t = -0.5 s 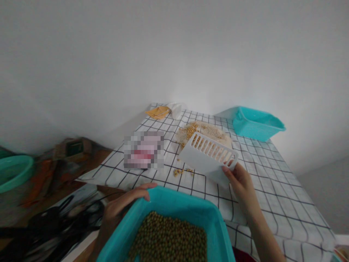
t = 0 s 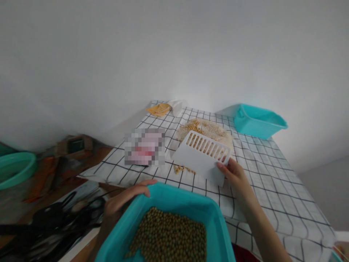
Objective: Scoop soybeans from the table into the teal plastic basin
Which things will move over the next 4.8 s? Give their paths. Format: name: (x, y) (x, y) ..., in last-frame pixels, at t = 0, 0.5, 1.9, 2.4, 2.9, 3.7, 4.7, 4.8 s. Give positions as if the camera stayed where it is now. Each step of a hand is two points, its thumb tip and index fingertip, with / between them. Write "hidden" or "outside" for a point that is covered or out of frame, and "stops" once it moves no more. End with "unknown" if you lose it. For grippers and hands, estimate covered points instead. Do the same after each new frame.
white slotted plastic scraper: (202, 156) (195, 167) (222, 151) (219, 147) (214, 149) stops
teal plastic basin with soybeans: (170, 232) (169, 234) (171, 231) (178, 224) (177, 224) (177, 226) (176, 230) (176, 231)
loose soybeans: (184, 170) (179, 182) (192, 152) (192, 151) (192, 158) (191, 159) stops
right hand: (217, 162)/(213, 159) (213, 170)/(207, 166) (237, 160)/(235, 158) (230, 156)/(229, 154) (228, 160)/(226, 158) stops

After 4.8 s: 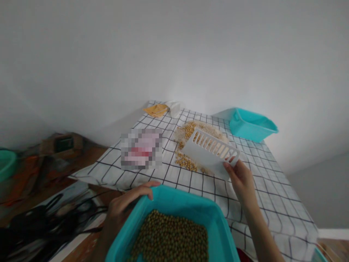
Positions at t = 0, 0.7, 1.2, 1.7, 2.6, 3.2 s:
white slotted plastic scraper: (210, 151) (206, 159) (209, 161) (215, 165) (204, 175) (204, 173)
loose soybeans: (187, 163) (185, 169) (184, 170) (184, 171) (183, 188) (183, 191)
right hand: (224, 164)/(222, 161) (222, 170)/(218, 166) (224, 171)/(222, 170) (229, 176)/(226, 172) (221, 179)/(215, 174) (222, 178)/(216, 174)

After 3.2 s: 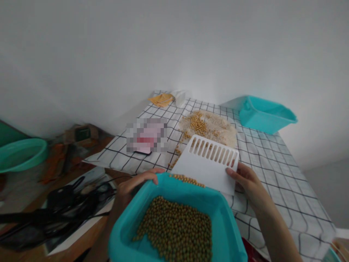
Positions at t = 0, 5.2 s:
white slotted plastic scraper: (208, 163) (194, 160)
teal plastic basin with soybeans: (176, 222) (162, 222)
loose soybeans: (187, 180) (167, 174)
left hand: (152, 186)/(157, 185) (138, 183)/(145, 184)
right hand: (227, 168)/(220, 165) (211, 164)/(206, 160)

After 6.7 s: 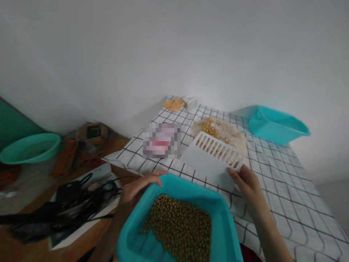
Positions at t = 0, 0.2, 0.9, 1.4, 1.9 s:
white slotted plastic scraper: (212, 158) (223, 153) (243, 156) (240, 146) (232, 147)
teal plastic basin with soybeans: (178, 222) (190, 222) (194, 207) (194, 209) (192, 215)
loose soybeans: (208, 130) (208, 130) (209, 141) (214, 142) (208, 144)
left hand: (151, 190)/(161, 188) (161, 191)/(169, 192) (164, 191)/(172, 190) stops
right hand: (228, 169)/(224, 164) (238, 166)/(235, 162) (261, 166)/(257, 162) (253, 157)/(250, 153) (247, 159)/(243, 156)

